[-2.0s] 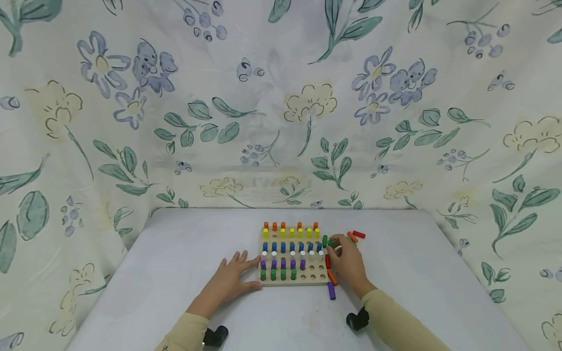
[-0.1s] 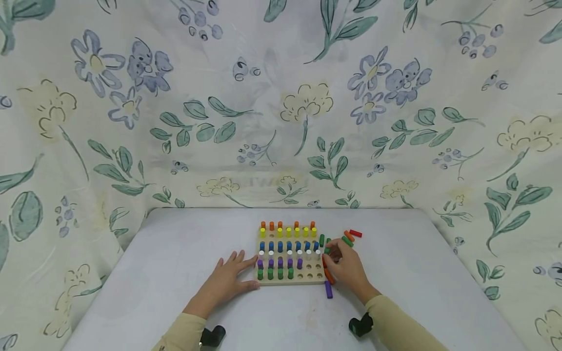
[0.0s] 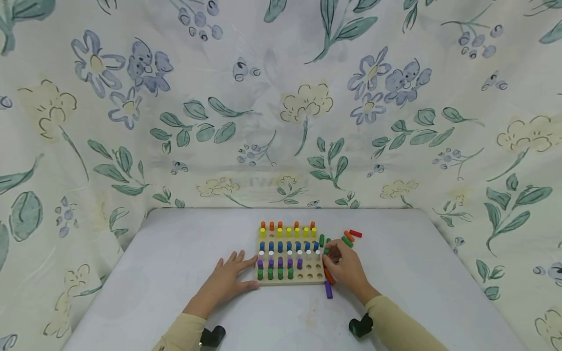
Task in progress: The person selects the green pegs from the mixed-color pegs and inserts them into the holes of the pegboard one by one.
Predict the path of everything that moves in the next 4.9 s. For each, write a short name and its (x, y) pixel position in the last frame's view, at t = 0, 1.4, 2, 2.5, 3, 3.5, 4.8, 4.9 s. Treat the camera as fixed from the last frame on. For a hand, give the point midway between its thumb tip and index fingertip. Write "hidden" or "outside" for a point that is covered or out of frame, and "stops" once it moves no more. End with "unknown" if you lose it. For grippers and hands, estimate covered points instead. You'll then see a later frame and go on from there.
green wooden peg: (327, 252) (320, 258) (313, 262) (310, 265) (305, 267) (302, 270) (301, 274) (301, 274)
right hand: (309, 251) (303, 258) (297, 262) (293, 264) (288, 267) (285, 269) (289, 267) (291, 267)

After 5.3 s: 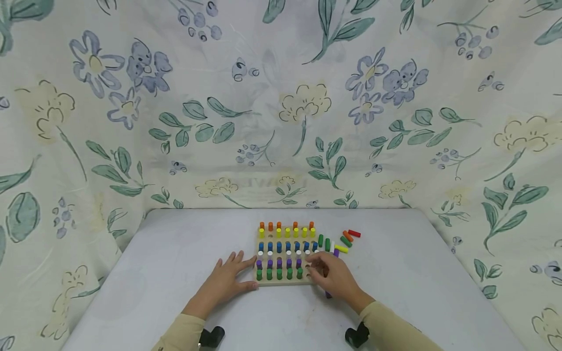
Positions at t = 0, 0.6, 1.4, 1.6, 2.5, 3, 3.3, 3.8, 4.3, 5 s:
right hand: (293, 264) (303, 260) (311, 254) (312, 253) (312, 245) stops

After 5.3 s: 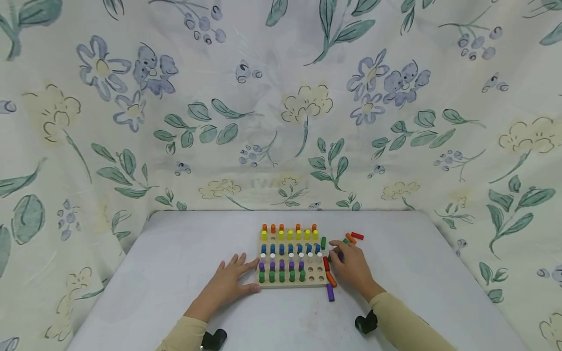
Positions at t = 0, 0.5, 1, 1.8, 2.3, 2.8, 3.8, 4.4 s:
green wooden peg: (335, 251) (334, 252) (334, 255) (333, 254) (333, 254) (332, 256) (324, 260) (320, 264)
right hand: (315, 247) (314, 250) (315, 253) (315, 253) (315, 254) (313, 255) (305, 260) (301, 264)

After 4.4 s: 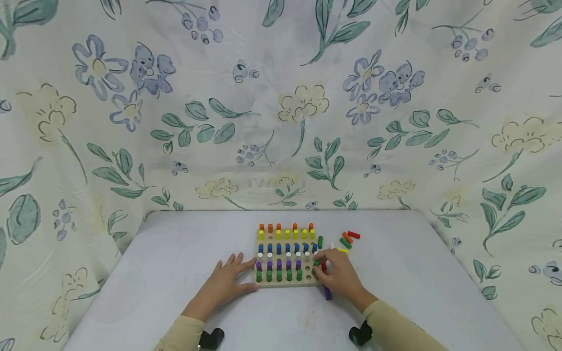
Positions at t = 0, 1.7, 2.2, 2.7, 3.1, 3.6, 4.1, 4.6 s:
green wooden peg: (317, 263) (309, 273) stops
right hand: (298, 263) (293, 269) (298, 264) (303, 260) (308, 255) (310, 252) (310, 250) (309, 247)

